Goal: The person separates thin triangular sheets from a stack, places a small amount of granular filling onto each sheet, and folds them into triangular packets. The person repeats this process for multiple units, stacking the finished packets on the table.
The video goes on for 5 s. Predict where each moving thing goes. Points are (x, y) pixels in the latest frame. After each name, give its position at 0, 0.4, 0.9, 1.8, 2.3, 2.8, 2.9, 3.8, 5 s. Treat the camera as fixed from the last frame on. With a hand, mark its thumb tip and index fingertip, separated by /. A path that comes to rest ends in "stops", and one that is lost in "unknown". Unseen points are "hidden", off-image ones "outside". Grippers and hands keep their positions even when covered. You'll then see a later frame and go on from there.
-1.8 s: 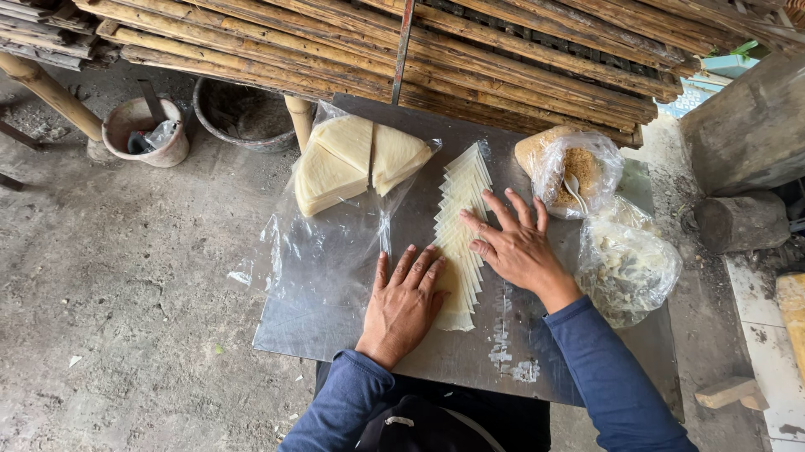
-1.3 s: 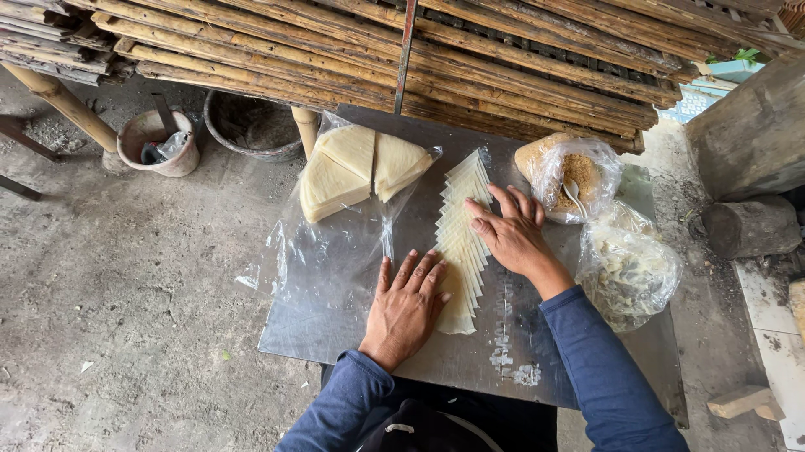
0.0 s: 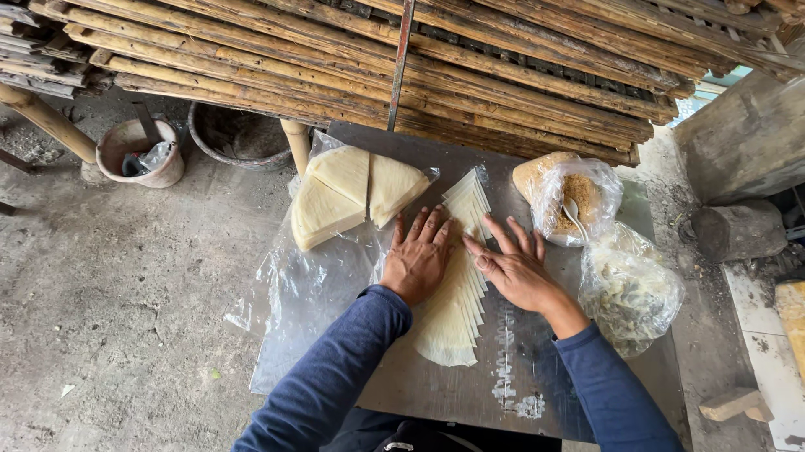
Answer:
right hand: (481, 262)/(468, 241) (502, 240)/(482, 235) (478, 249)/(469, 221) (480, 240)/(474, 216) (475, 250)/(466, 219) (480, 218)/(476, 197) (483, 215)/(480, 196) (477, 198)/(475, 191) (480, 200)/(476, 181)

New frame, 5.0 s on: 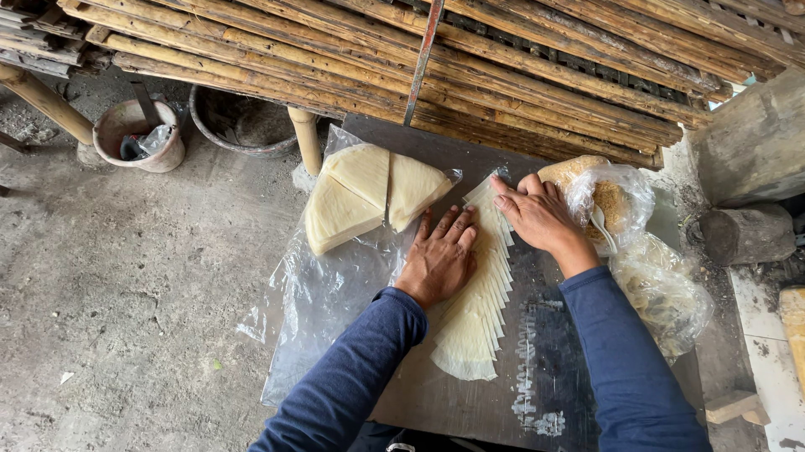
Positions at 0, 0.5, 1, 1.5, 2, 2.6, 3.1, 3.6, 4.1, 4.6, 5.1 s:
left hand: (472, 255)/(473, 223) (473, 255)/(472, 225) (473, 253)/(474, 224) (472, 252)/(474, 225) (473, 254)/(474, 225) (472, 255)/(474, 223) (473, 254)/(474, 224) (472, 252)/(473, 224) (471, 250)/(471, 221) (469, 242)/(474, 212) (472, 279)/(474, 262)
right hand: (499, 200)/(494, 179) (497, 198)/(505, 171) (497, 204)/(495, 178) (517, 199)/(503, 186) (548, 219)/(515, 210) (532, 206)/(499, 185) (529, 206)/(492, 180) (540, 212)/(507, 203) (551, 238)/(517, 223) (514, 355)/(521, 318) (484, 376)/(485, 345)

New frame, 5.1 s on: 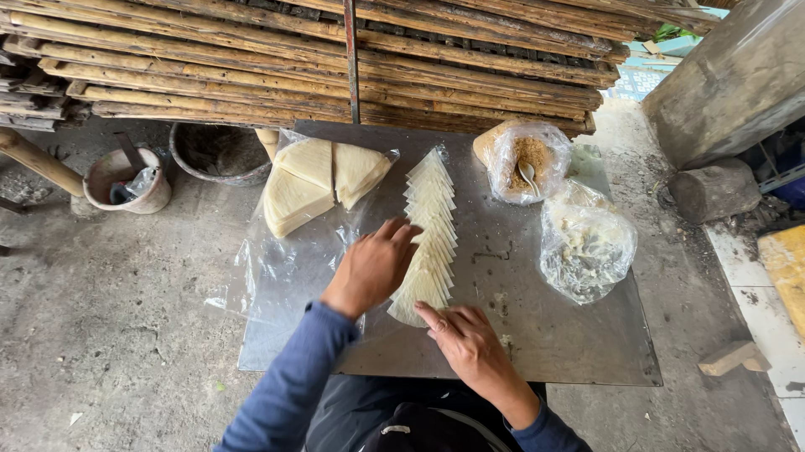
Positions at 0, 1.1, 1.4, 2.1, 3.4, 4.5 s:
thin triangular pastry sheet: (418, 300) (451, 259) (489, 245) (464, 320) stops
left hand: (412, 248)/(414, 235) (410, 308)/(403, 294) (409, 309)/(404, 297) (435, 352)/(437, 331) (439, 333)/(429, 326) (438, 335)/(428, 329)
right hand: (432, 332)/(420, 298) (463, 256)/(468, 221) (497, 251)/(504, 221) (511, 332)/(469, 317) (541, 216)/(551, 189) (555, 187)/(557, 179)

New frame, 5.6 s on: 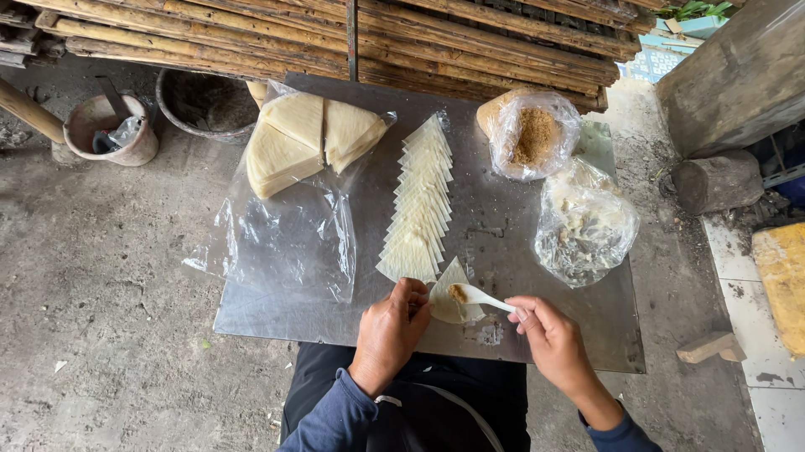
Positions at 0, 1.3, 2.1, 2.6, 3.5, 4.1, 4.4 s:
small white plastic spoon: (481, 298) (543, 150) (537, 154) stops
left hand: (428, 305)/(419, 290) (433, 304)/(432, 288) (445, 311)/(445, 292) (449, 314)/(448, 304) (450, 326)/(450, 304) (449, 329)/(452, 306) (446, 319)/(449, 304)
right hand: (522, 313)/(512, 301) (558, 161)/(563, 133) (485, 318)/(484, 306) (482, 315)/(480, 298) (472, 333)/(467, 308) (473, 318)/(468, 308) (468, 326)/(466, 306)

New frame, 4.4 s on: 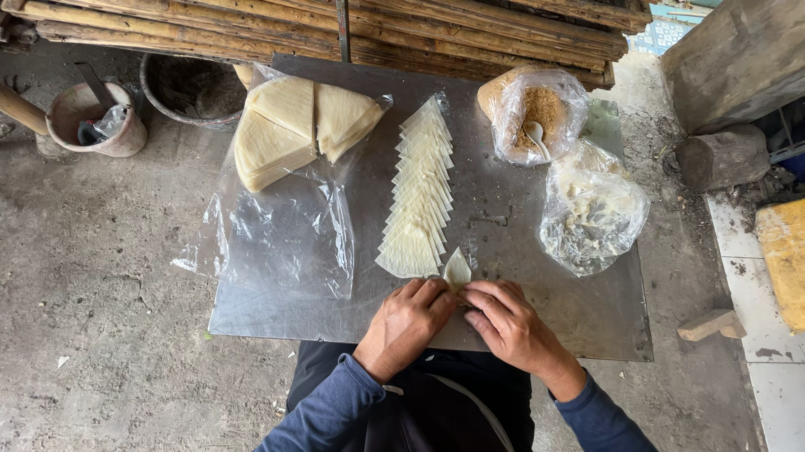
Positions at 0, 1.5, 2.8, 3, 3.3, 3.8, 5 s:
left hand: (445, 310)/(449, 294) (456, 287)/(455, 271) (455, 289)/(448, 278) (452, 286)/(448, 277) (448, 282)/(446, 273) (452, 285)/(450, 278) (451, 271)/(448, 261)
right hand: (469, 316)/(466, 296) (476, 289)/(476, 282) (469, 293)/(468, 286) (468, 293)/(467, 286) (463, 296)/(465, 286) (467, 295)/(472, 278) (471, 283)/(472, 273)

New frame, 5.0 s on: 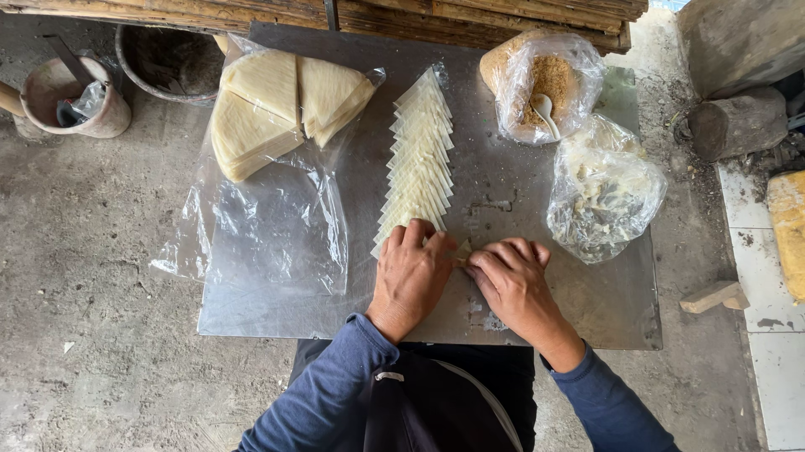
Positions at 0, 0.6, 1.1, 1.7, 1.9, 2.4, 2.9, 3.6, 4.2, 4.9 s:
thin triangular pastry sheet: (462, 257) (464, 271) (462, 260) (467, 276) (484, 333) hidden hidden hidden hidden hidden
thin triangular pastry sheet: (401, 223) (401, 223) (401, 223) (401, 223) (401, 223) (397, 252) (412, 253) (450, 211) (462, 263) (464, 271)
left hand: (449, 260)/(446, 250) (446, 279)/(453, 267) (444, 270)/(453, 242) (456, 286)/(457, 269) (478, 337)/(476, 320) (372, 256)/(358, 246) (391, 243)/(378, 240) (407, 244)/(400, 231) (439, 262)/(430, 244) (441, 269)/(431, 258)
right hand: (470, 272)/(471, 262) (474, 279)/(476, 269) (457, 279)/(470, 233) (479, 292)/(481, 270) (494, 343)/(495, 326) (451, 313)/(445, 312) (458, 389)/(453, 380) (467, 205)/(464, 199) (461, 296)/(455, 279) (537, 121)/(549, 114)

